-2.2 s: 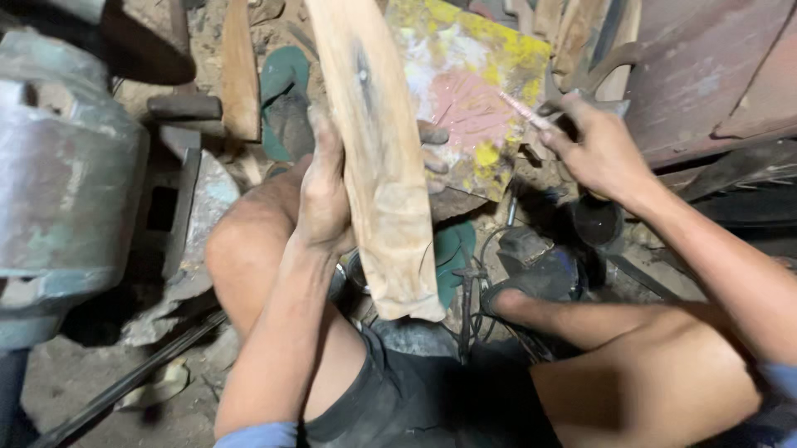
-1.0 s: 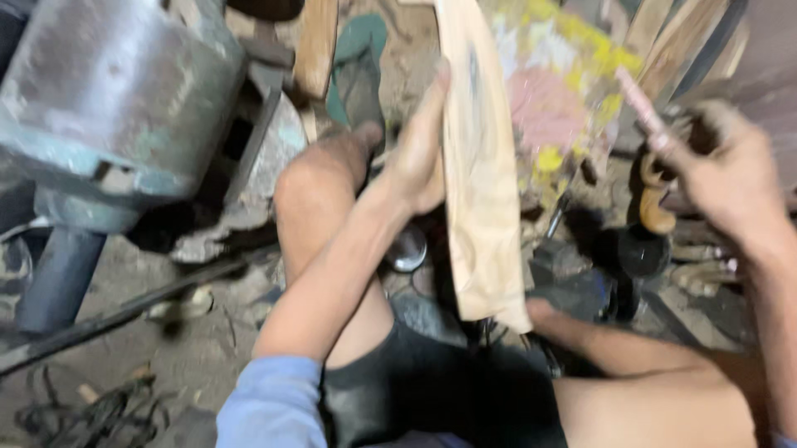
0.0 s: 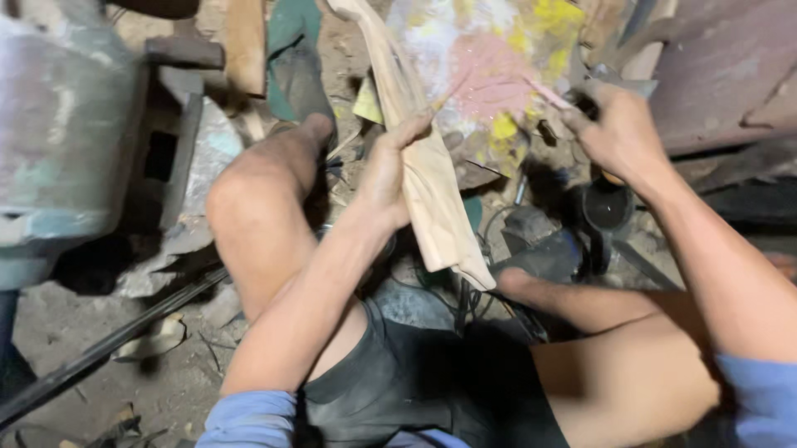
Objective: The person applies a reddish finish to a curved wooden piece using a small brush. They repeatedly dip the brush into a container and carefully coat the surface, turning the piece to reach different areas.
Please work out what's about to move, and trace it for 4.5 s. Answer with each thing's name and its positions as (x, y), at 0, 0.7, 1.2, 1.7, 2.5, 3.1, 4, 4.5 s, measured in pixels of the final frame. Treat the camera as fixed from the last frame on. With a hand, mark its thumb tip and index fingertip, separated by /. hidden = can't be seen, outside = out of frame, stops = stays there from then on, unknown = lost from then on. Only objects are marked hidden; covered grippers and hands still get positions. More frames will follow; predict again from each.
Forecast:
curved carved wooden sheath: (417, 143) (385, 96) (379, 73) (381, 52) (399, 80) (399, 82) (400, 85) (402, 89)
small pink-coated applicator: (553, 98) (535, 107) (535, 102) (509, 208) (479, 204) (491, 212) (486, 200) (479, 209)
left hand: (423, 84)/(445, 86) (384, 71)/(416, 82) (365, 57)/(417, 47) (353, 10)/(440, 8) (373, 28)/(433, 21) (373, 33)/(430, 30) (379, 42)/(429, 40) (380, 43)/(432, 43)
right hand: (564, 102)/(575, 80) (543, 122)/(546, 109) (533, 94)/(545, 83) (534, 228)/(545, 205) (509, 220)/(517, 201) (520, 228)/(527, 213) (532, 217)/(529, 205) (511, 223)/(518, 203)

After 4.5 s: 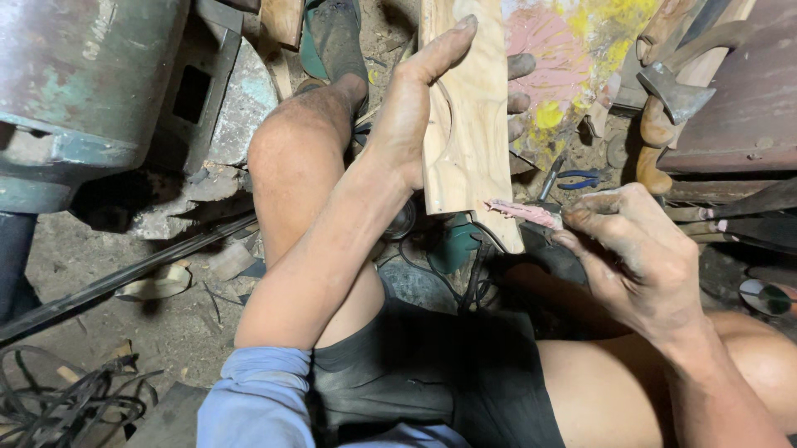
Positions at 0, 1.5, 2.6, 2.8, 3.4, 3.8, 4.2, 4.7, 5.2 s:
small pink-coated applicator: (529, 214) (537, 237) (535, 240) (529, 238) (557, 233) (519, 273) (546, 250) (530, 246) (529, 244)
left hand: (464, 28)/(510, 37) (444, 17)/(511, 14) (449, 25)/(508, 32) (452, 25)/(507, 31) (453, 27)/(510, 31) (449, 23)/(507, 34) (448, 23)/(515, 39) (449, 25)/(512, 27) (449, 29)/(501, 39)
right hand: (560, 233)/(574, 213) (580, 253)/(581, 234) (568, 255)/(575, 226) (574, 261)/(566, 228) (578, 256)/(596, 236) (579, 280)/(563, 253) (576, 265)/(574, 240) (571, 260)/(562, 242) (574, 261)/(565, 238)

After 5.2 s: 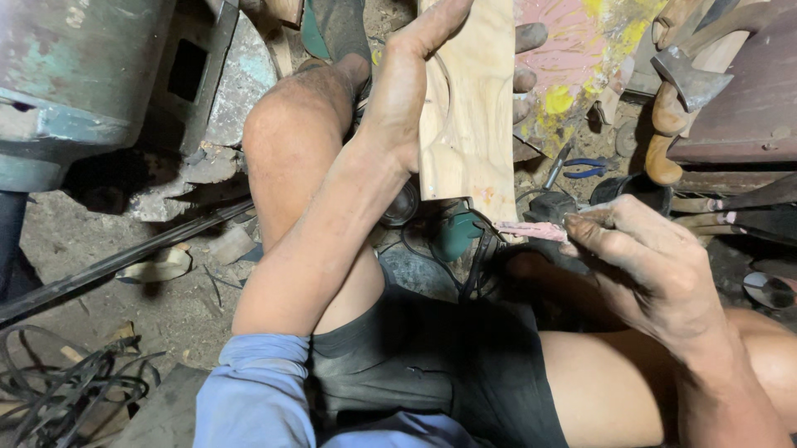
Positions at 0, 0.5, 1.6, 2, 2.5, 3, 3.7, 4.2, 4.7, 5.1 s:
small pink-coated applicator: (538, 231) (575, 211) (554, 240) (556, 219) (534, 212) (513, 253) (535, 216) (548, 207) (517, 238) (596, 144)
left hand: outside/(517, 12) outside/(525, 1) outside/(518, 2) outside outside outside outside outside/(527, 16) outside/(525, 15) outside
right hand: (584, 250)/(576, 226) (594, 226)/(622, 208) (582, 253)/(600, 229) (588, 236)/(608, 211) (562, 231)/(585, 205) (558, 255)/(566, 230) (573, 234)/(579, 207) (582, 223)/(602, 199) (562, 252)/(574, 223) (636, 179)/(648, 157)

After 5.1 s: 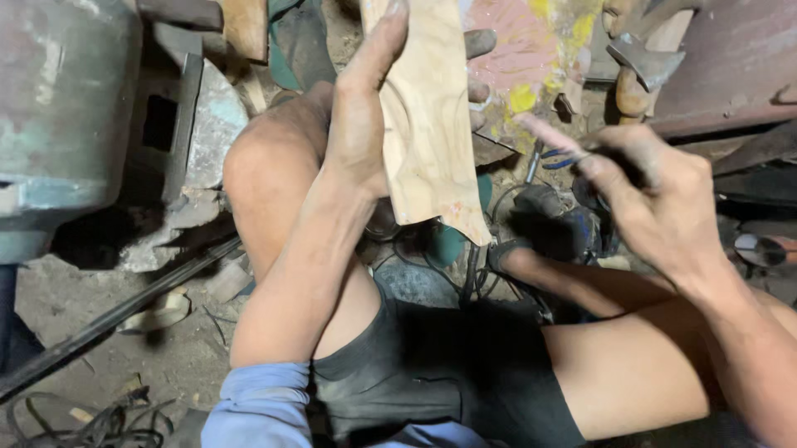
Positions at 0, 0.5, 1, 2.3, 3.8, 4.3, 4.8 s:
curved carved wooden sheath: (427, 77) (454, 82) (437, 73) (499, 73) (428, 40) (443, 59) (437, 87)
small pink-coated applicator: (553, 137) (527, 135) (710, 104) (649, 217) (675, 223) (672, 229) (647, 236)
black water dipper with handle: (575, 184) (575, 184) (575, 184) (575, 184) (575, 184) (722, 163) (621, 191)
left hand: (402, 17)/(470, 11) (419, 14)/(490, 12) (416, 15)/(488, 20) (486, 20)/(544, 52) (397, 20)/(430, 11) (417, 26)/(449, 35) (382, 13)/(469, 52)
right hand: (595, 166)/(603, 143) (485, 214)/(531, 114) (644, 164)/(664, 132) (649, 198)/(650, 167) (603, 235)/(633, 222) (627, 236)/(653, 235) (634, 240)/(657, 221)

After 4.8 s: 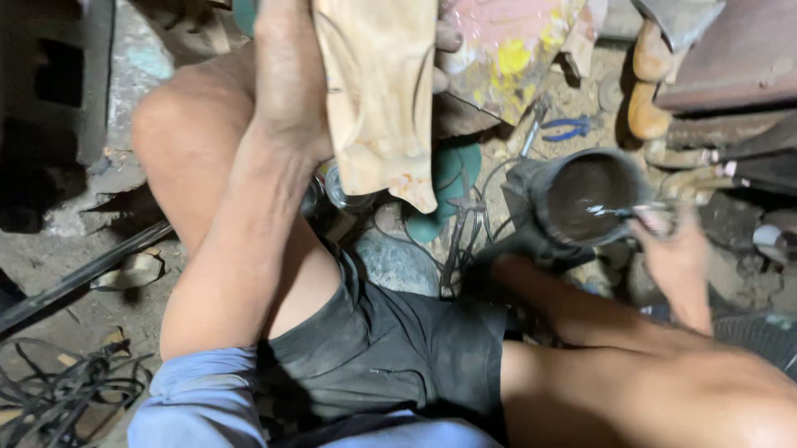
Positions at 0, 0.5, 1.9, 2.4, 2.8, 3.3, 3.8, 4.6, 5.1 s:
curved carved wooden sheath: (377, 44) (364, 40) outside outside outside outside (346, 8) (347, 13) (343, 20)
small pink-coated applicator: (650, 219) (477, 177) (506, 40) (527, 31) (515, 70) (406, 203) (389, 193) (399, 192) (458, 160)
black water dipper with handle: (588, 197) (442, 176) (406, 188) stops
right hand: (634, 223)/(664, 202) (476, 184)/(483, 159) (522, 56)/(529, 36) (536, 46)/(549, 25) (553, 137)/(556, 97) (444, 225)/(445, 195) (435, 214)/(436, 187) (459, 210)/(446, 192) (483, 187)/(515, 166)

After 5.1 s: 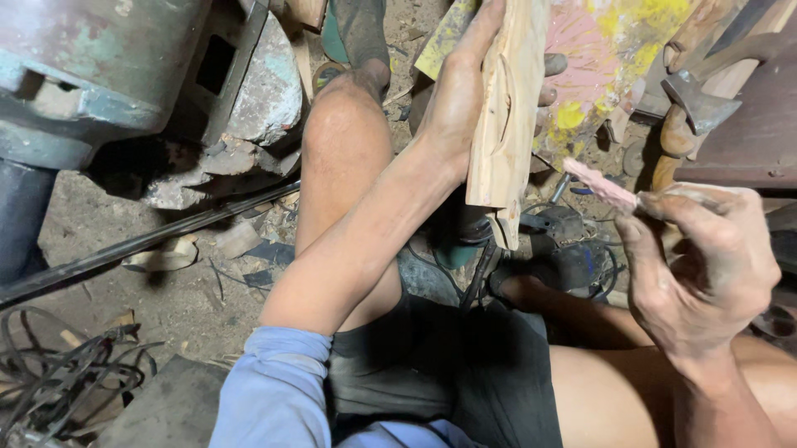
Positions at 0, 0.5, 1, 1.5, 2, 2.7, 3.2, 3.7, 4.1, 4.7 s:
curved carved wooden sheath: (516, 72) (516, 72) (475, 79) (486, 70) (511, 55) (513, 65) (533, 68) (522, 66) (519, 66) (518, 71)
small pink-coated applicator: (605, 188) (542, 304) (500, 238) (605, 180) (539, 305) (521, 307) (586, 181) (545, 189) (543, 182) (578, 168)
left hand: outside/(552, 31) outside/(550, 26) outside/(508, 43) outside/(528, 20) outside/(548, 19) outside/(546, 10) outside/(601, 21) outside/(581, 8) outside/(565, 19) (488, 1)/(557, 15)
right hand: (621, 213)/(665, 197) (520, 267)/(517, 209) (530, 229)/(502, 216) (544, 216)/(522, 189) (532, 264)/(510, 207) (514, 276)/(499, 210) (588, 223)/(629, 185) (572, 213)/(586, 191) (559, 206)/(579, 185) (595, 192)/(620, 183)

